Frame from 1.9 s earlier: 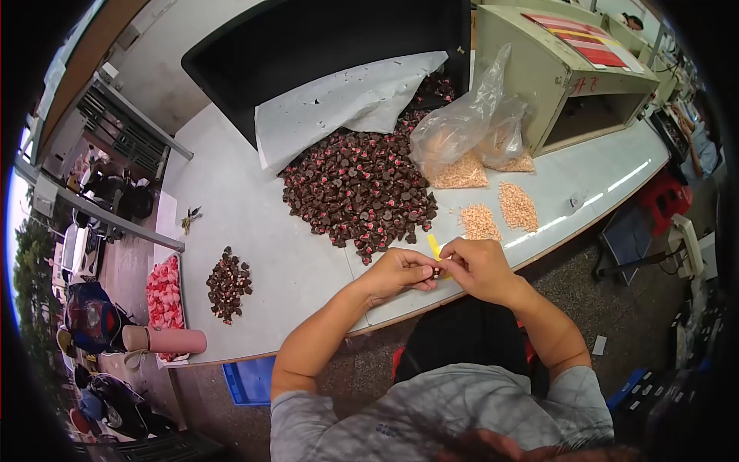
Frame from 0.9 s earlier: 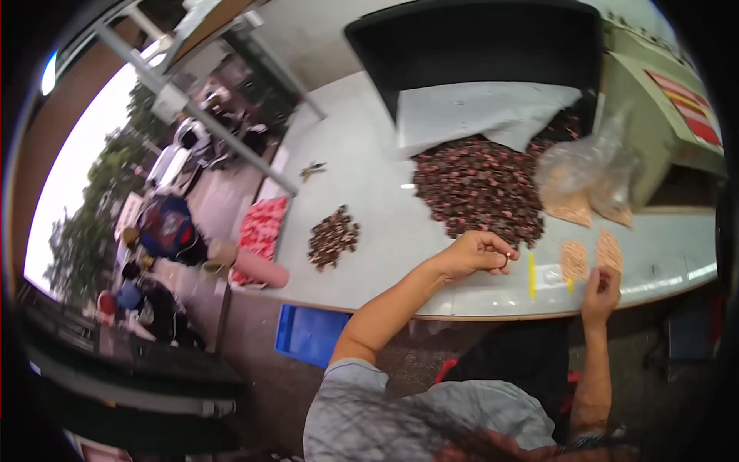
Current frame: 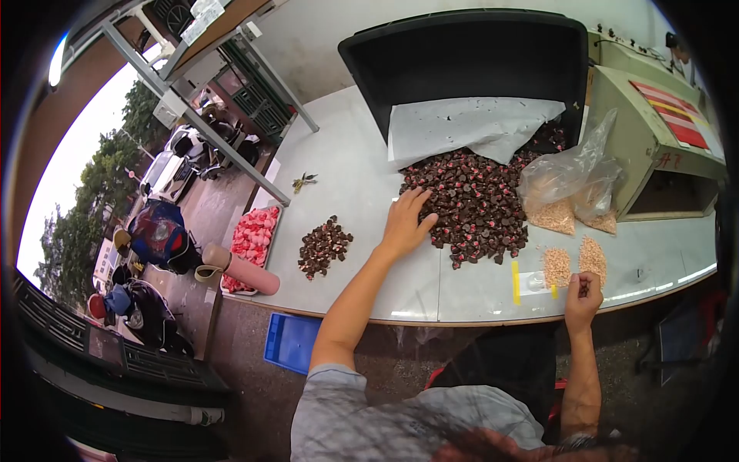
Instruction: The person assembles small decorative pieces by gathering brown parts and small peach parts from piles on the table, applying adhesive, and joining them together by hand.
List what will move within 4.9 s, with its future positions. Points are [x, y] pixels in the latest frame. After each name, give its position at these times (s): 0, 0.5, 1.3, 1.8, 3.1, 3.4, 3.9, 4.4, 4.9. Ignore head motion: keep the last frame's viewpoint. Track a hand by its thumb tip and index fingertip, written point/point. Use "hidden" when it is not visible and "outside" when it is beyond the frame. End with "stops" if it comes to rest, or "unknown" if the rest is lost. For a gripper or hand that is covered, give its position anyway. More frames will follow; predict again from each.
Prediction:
left hand: [434, 216]/[426, 191] [456, 225]/[450, 199] [517, 243]/[524, 222] [514, 250]/[512, 245] [477, 290]/[481, 286] [479, 295]/[483, 287] [489, 293]/[496, 284] [503, 303]/[510, 297] [502, 301]/[509, 295]
right hand: [575, 275]/[579, 279] [575, 276]/[578, 279] [575, 276]/[579, 280] [575, 275]/[578, 280] [571, 284]/[571, 282] [569, 277]/[566, 264] [577, 293]/[577, 287] [559, 292]/[562, 290] [559, 292]/[558, 289]

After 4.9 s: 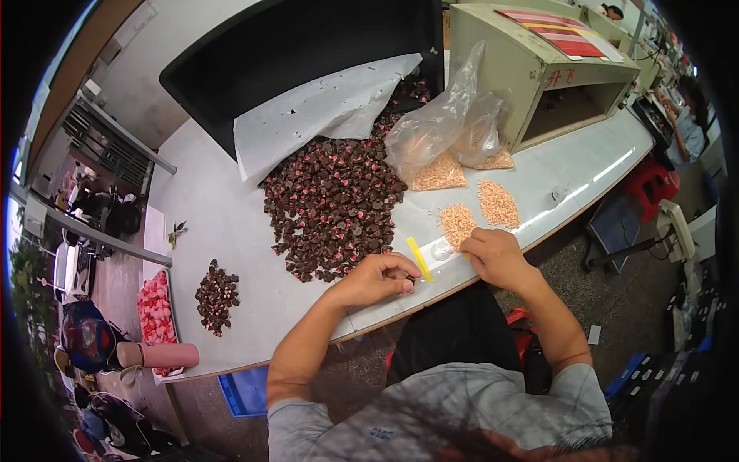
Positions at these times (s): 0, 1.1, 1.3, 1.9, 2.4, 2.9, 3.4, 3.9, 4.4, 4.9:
small brown decorative piece: [410, 280] [419, 287] [421, 288] [424, 297] [424, 298] [421, 280] stops
left hand: [411, 287]/[417, 277] [418, 285]/[422, 283] [418, 285]/[422, 284] [420, 292]/[421, 292] [420, 290]/[423, 289] [418, 280]/[423, 275] [417, 279]/[424, 271] stops
right hand: [472, 253]/[470, 251] [429, 283]/[434, 278] [429, 284]/[432, 278] [431, 292]/[435, 287] [433, 289]/[436, 284] [454, 248]/[459, 244] [452, 247]/[454, 243] [432, 274]/[434, 270] [426, 277]/[431, 273] [506, 227]/[507, 225]

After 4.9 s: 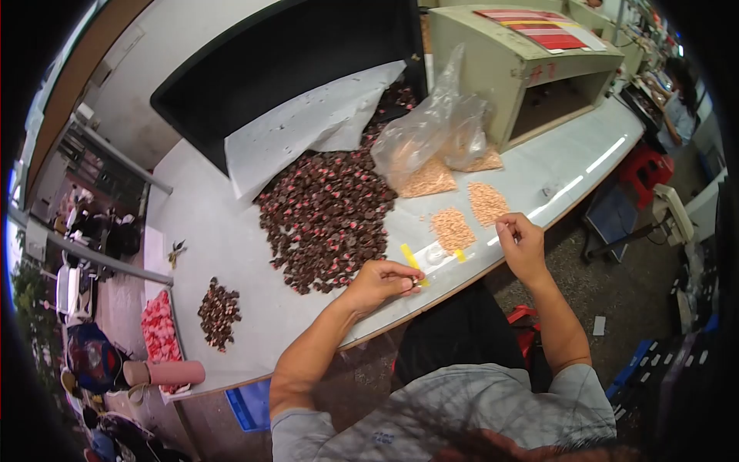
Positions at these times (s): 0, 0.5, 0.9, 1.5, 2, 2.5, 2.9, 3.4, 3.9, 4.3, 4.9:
small brown decorative piece: [416, 282] [416, 282] [416, 283] [416, 288] [418, 297] [418, 289] [416, 285] stops
left hand: [412, 282]/[417, 274] [414, 283]/[419, 276] [413, 285]/[418, 279] [411, 284]/[417, 283] [415, 292]/[417, 293] [416, 287]/[422, 284] [413, 283]/[419, 278] stops
right hand: [497, 227]/[498, 225] [501, 227]/[504, 225] [477, 249]/[478, 245] [419, 284]/[420, 278] [423, 290]/[425, 284] [439, 266]/[442, 263] [444, 249]/[447, 247] [430, 271]/[433, 267] [420, 278]/[423, 272] [414, 277]/[422, 266] [693, 302]/[641, 385]

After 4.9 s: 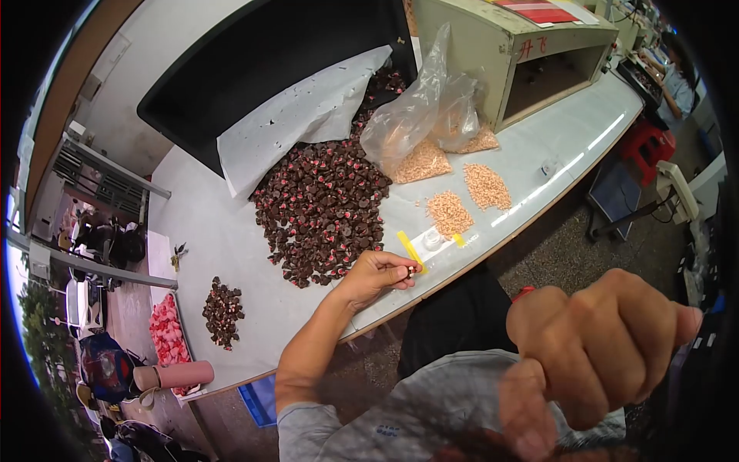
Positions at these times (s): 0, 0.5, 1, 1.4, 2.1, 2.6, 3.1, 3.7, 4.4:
right hand: [704, 299]/[644, 389] [710, 269]/[666, 364] [690, 290]/[670, 356] [699, 282]/[663, 365] [689, 308]/[663, 359] [692, 325]/[656, 387] [699, 299]/[672, 361] unknown

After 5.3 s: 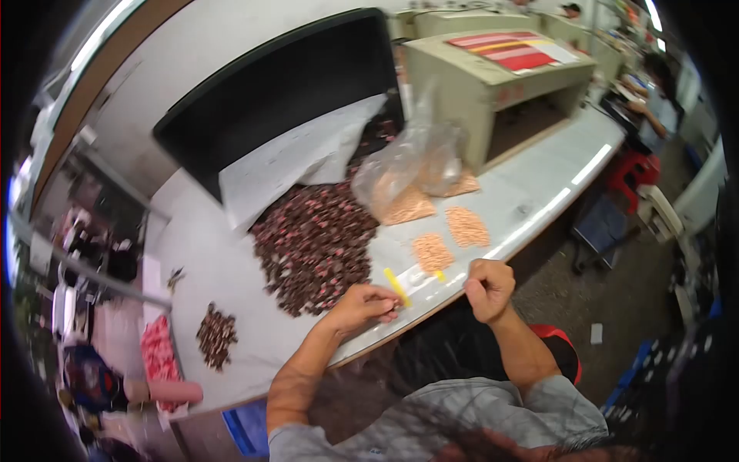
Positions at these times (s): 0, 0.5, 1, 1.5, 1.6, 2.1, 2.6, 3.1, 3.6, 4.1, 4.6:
small brown decorative piece: hidden hidden hidden [281, 317] [281, 319] [270, 320] [323, 314] [387, 304] [393, 309] stops
left hand: [392, 304]/[399, 301] [245, 325]/[232, 314] [277, 324]/[269, 311] [285, 323]/[279, 313] [283, 323]/[276, 313] [278, 322]/[272, 317] [370, 311]/[375, 303] [384, 302]/[390, 299] [391, 307]/[397, 303] stops
right hand: [470, 279]/[477, 289] [453, 259]/[457, 267] [453, 256]/[458, 265] [452, 256]/[458, 265] [452, 256]/[458, 265] [454, 254]/[456, 260] [452, 270]/[452, 265] [445, 267]/[447, 265] [435, 280]/[437, 276] [401, 304]/[399, 298] [405, 306]/[405, 301]

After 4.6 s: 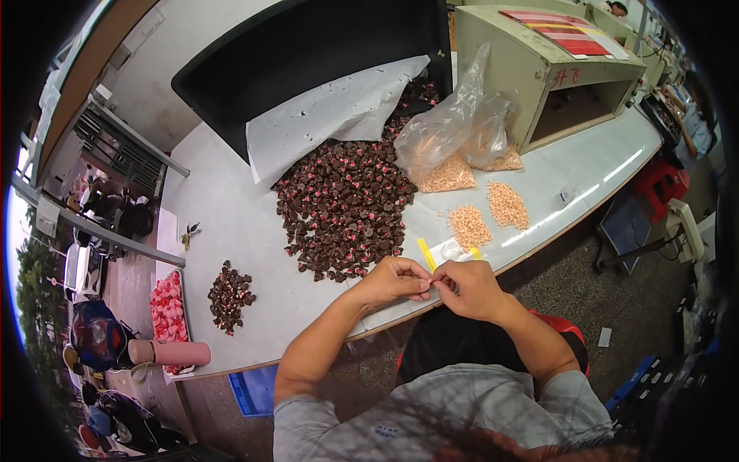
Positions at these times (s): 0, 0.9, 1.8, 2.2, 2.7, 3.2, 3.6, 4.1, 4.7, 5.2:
left hand: [427, 284]/[429, 283] [426, 280]/[433, 272] [423, 275]/[431, 266] [423, 275]/[430, 267] [422, 276]/[427, 267] [424, 278]/[429, 267] [426, 278]/[431, 268] [425, 279]/[430, 269] [425, 280]/[429, 280] [427, 283]/[428, 283]
right hand: [440, 283]/[442, 278] [463, 248]/[465, 247] [449, 268]/[450, 263] [439, 273]/[442, 269] [432, 278]/[436, 274] [522, 225]/[521, 223] [522, 229]/[523, 225] [505, 234]/[507, 230] [434, 277]/[436, 273] [439, 281]/[441, 276]

